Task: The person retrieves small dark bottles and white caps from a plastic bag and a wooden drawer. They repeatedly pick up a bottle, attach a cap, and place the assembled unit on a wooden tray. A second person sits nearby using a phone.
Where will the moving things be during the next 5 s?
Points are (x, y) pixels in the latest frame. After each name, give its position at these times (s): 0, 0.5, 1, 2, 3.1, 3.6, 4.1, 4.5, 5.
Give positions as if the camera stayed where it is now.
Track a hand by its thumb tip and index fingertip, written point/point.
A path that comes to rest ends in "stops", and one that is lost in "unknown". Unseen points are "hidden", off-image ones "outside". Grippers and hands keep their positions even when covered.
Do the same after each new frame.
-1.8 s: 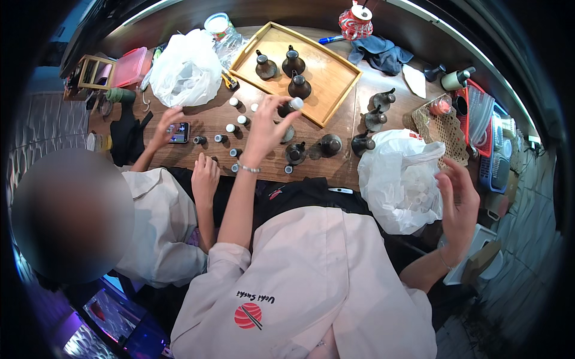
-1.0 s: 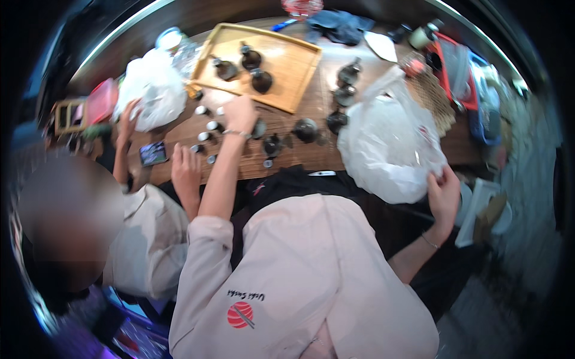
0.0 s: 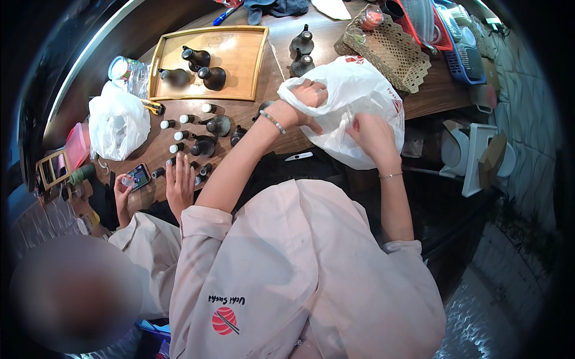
left hand: (315, 132)/(328, 92) (338, 100)/(336, 92) (345, 98)/(343, 79) (346, 120)/(341, 96) (255, 159)/(236, 149) (247, 161)/(233, 150) (245, 160)/(231, 149) (243, 166)/(222, 157) (239, 168)/(218, 174)
right hand: (352, 132)/(357, 125) (359, 106)/(369, 106) (360, 99)/(365, 91) (361, 98)/(372, 94) (357, 110)/(361, 108) (344, 116)/(344, 110) (333, 118)/(333, 108) (403, 127)/(398, 112) (482, 117)/(482, 119)

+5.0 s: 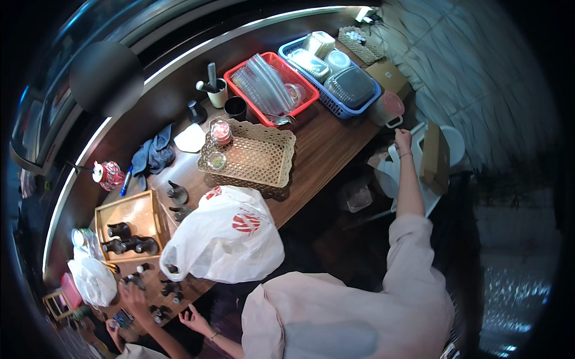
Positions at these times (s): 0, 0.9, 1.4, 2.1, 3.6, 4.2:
plastic pitcher with pink lid: (387, 109) (343, 86) (67, 233) (96, 321) (89, 349) (89, 349)
small dark bottle: (177, 299) (177, 299) (177, 299) (177, 299) (160, 300) (127, 297)
small white cap: hidden hidden hidden hidden (144, 298) (113, 302)
left hand: (189, 305)/(178, 312) (202, 301)/(193, 309) (195, 312)/(191, 312) (202, 309)/(195, 308) (162, 303)/(150, 297) (127, 309)/(118, 293)
right hand: (390, 128)/(393, 130) (371, 102)/(370, 92) (87, 219)/(101, 214) (109, 304)/(114, 297) (149, 309)/(140, 297) (123, 310)/(106, 299)

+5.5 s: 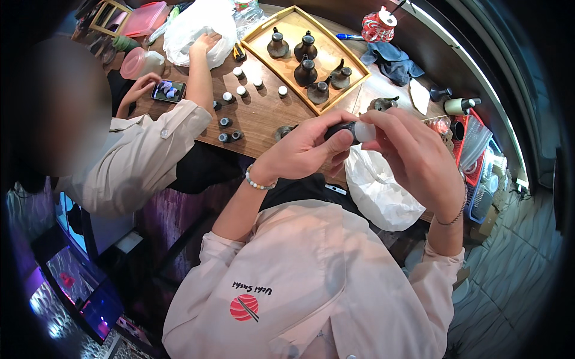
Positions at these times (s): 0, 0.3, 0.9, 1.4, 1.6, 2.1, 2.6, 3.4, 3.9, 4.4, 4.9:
white plastic bag with red print: (385, 187) (385, 187) (385, 187) (385, 187) (385, 187) (385, 187) (385, 187) (385, 187) (387, 175) stops
small dark bottle: (341, 134) (341, 128) (329, 128) (332, 141) (335, 131) (341, 130) (341, 127) (312, 98) (278, 109) (266, 98) (266, 98)
small white cap: (364, 131) (355, 123) (348, 126) (351, 127) (352, 128) hidden hidden (279, 105) (264, 107) stops
left hand: (348, 133)/(362, 132) (342, 128)/(358, 128) (335, 124)/(350, 131) (348, 111)/(336, 152) (342, 103)/(342, 144) (345, 105)/(341, 146) (346, 103)/(347, 135) (278, 114)/(275, 107) (264, 112)/(254, 106) (257, 132)/(245, 126) (249, 136)/(233, 131)
right hand: (367, 147)/(370, 120) (356, 133)/(364, 114) (343, 145)/(348, 121) (358, 153)/(350, 133) (349, 145)/(357, 125) (348, 118)/(358, 124) (351, 109)/(363, 128) (410, 168)/(409, 180) (374, 158)/(377, 151) (368, 156)/(373, 152) (371, 168)/(376, 159)

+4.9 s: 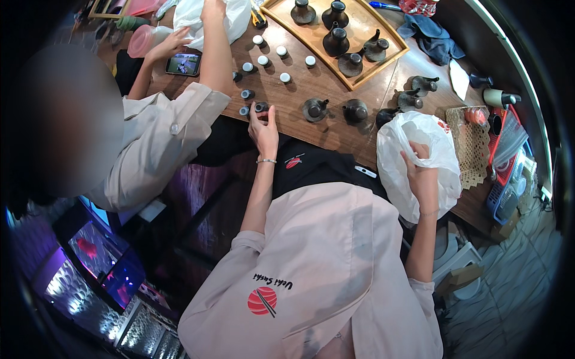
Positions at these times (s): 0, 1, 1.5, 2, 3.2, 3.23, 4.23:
small dark bottle: (261, 108) (332, 74) (352, 73) (358, 76) (365, 87) (364, 86) (362, 95)
small white cap: hidden (408, 80) (378, 56) (382, 72) (384, 85) (383, 83) (386, 90)
left hand: (273, 108)/(256, 103) (334, 86)/(323, 54) (349, 84)/(344, 52) (352, 85)/(349, 57) (354, 71)/(361, 82) (352, 68)/(360, 82) (359, 59)/(373, 95)
right hand: (403, 153)/(410, 144) (401, 85)/(394, 67) (377, 67)/(372, 33) (379, 87)/(379, 58) (385, 101)/(377, 70) (386, 101)/(376, 70) (404, 100)/(386, 81)

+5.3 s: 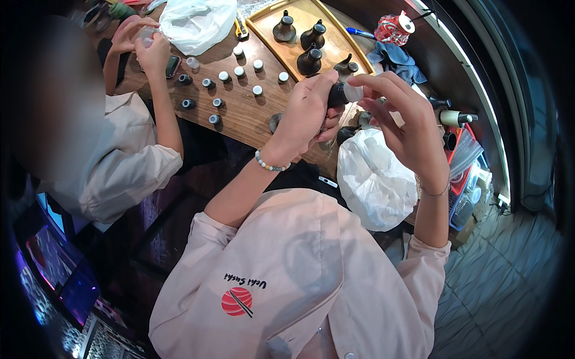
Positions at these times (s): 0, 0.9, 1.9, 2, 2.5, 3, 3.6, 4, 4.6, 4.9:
small dark bottle: (337, 94) (347, 109) (348, 97) (347, 96) (344, 95) (345, 104) (349, 95) (350, 99) (323, 77) (340, 68)
small white cap: (353, 92) (360, 110) (361, 95) (360, 91) (355, 93) (359, 94) (365, 95) (350, 81) (333, 67) (349, 57)
left hand: (335, 71)/(343, 96) (349, 83)/(352, 112) (343, 73)/(352, 101) (339, 73)/(349, 99) (342, 72)/(348, 101) (346, 78)/(351, 108) (347, 69)/(354, 98) (343, 67)/(350, 96) (311, 59)/(331, 77) (325, 48)/(343, 72)
right hand: (361, 109)/(353, 81) (361, 123)/(369, 107) (358, 106)/(370, 89) (355, 101)/(370, 92) (360, 106)/(366, 97) (367, 122)/(366, 110) (358, 107)/(368, 85) (356, 92)/(372, 91) (442, 144)/(427, 141) (433, 135)/(430, 126)

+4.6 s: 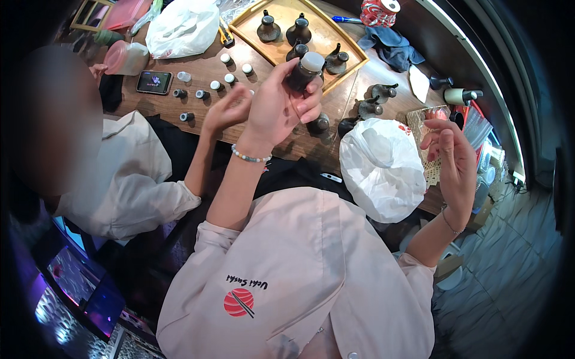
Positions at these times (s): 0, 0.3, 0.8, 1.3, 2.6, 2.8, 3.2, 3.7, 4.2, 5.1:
small dark bottle: (303, 74) (316, 62) (336, 47) (332, 50) (252, 116) stops
small white cap: (312, 62) (324, 49) (346, 33) (343, 34) (253, 112) stops
small dark bottle: (214, 127) (214, 127) (214, 127) (214, 127) (214, 127) (214, 127) (214, 129) (220, 130) (243, 122) (253, 116)
left hand: (290, 58)/(313, 73) (301, 44)/(322, 66) (308, 27)/(349, 43) (304, 26)/(348, 45) (261, 117)/(250, 105) (250, 137)/(242, 134) (228, 126)/(206, 127) (228, 127)/(218, 124) (249, 122)/(240, 113) (255, 118)/(248, 108)
right hand: (441, 128)/(425, 126) (429, 119)/(426, 109) (340, 82)/(346, 13) (334, 77)/(346, 17) (380, 170)/(386, 166) (380, 173)/(387, 168) (374, 167)/(384, 160) (367, 169)/(372, 163) (377, 167)/(385, 160) (381, 175)/(387, 175)

